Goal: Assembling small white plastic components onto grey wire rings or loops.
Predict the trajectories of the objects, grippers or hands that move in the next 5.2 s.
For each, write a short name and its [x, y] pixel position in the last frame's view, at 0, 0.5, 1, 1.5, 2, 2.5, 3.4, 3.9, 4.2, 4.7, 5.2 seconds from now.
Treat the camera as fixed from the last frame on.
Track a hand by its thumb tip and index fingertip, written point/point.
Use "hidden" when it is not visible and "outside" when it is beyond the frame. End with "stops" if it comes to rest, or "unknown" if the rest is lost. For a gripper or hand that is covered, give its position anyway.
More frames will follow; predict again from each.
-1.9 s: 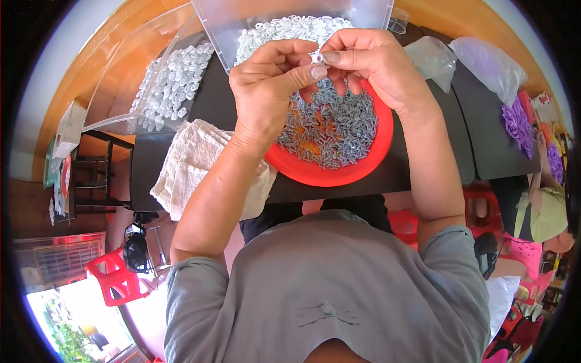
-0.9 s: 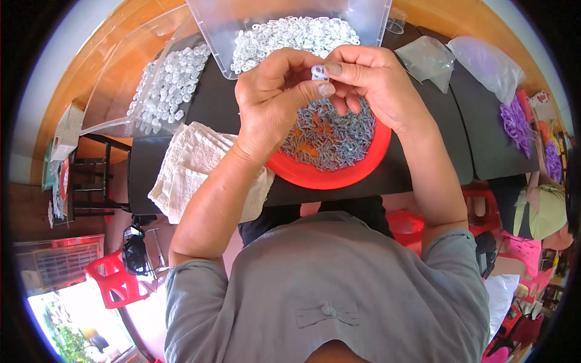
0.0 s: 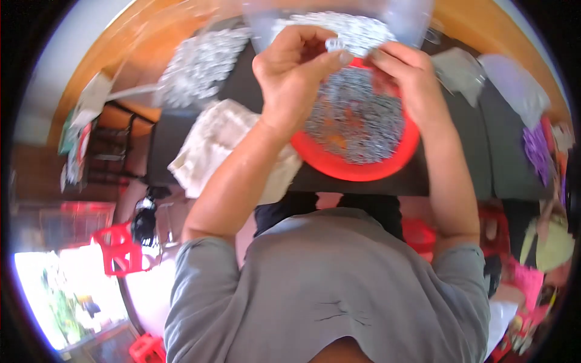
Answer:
white plastic two-hole component: hidden hidden hidden hidden [340, 55] [353, 71] hidden hidden hidden hidden [305, 44]
small grey wire piece: hidden hidden [356, 93] [358, 79] [366, 63] [359, 78] [357, 67] [366, 67] [369, 66] [368, 73] [367, 75]
left hand: [342, 55]/[333, 41] [231, 7]/outside [294, 49]/[292, 44] [303, 42]/[298, 39] [335, 48]/[338, 55] [352, 76]/[351, 83] [343, 60]/[346, 73] [295, 193]/[298, 185] [318, 142]/[328, 129] [331, 96]/[343, 85] [300, 47]/[302, 46]
right hand: [373, 54]/[367, 63] [365, 116]/[364, 107] [363, 92]/[368, 88] [364, 79]/[366, 79] [370, 67]/[369, 65] [361, 79]/[362, 77] [365, 68]/[367, 66] [372, 70]/[370, 70] [376, 72]/[376, 72] [374, 74]/[372, 74] [372, 76]/[372, 78]

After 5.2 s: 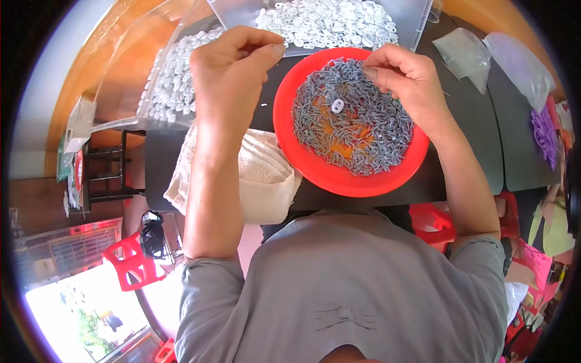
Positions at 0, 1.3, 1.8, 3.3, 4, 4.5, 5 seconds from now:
white plastic two-hole component: [285, 44] [337, 47] [348, 60] [344, 59] stops
small grey wire piece: [363, 69] [360, 59] [354, 59] stops
left hand: [279, 50]/[282, 47] [331, 46]/[332, 46] [346, 61]/[351, 54] [344, 62]/[346, 60] [343, 59]/[345, 60] [338, 59]/[339, 59] [343, 63]/[343, 59]
right hand: [369, 71]/[368, 72] [366, 62]/[363, 64] [359, 61]/[358, 63] [359, 61]/[360, 59] [361, 55]/[356, 52] [358, 57]/[354, 54] [364, 60]/[359, 54]

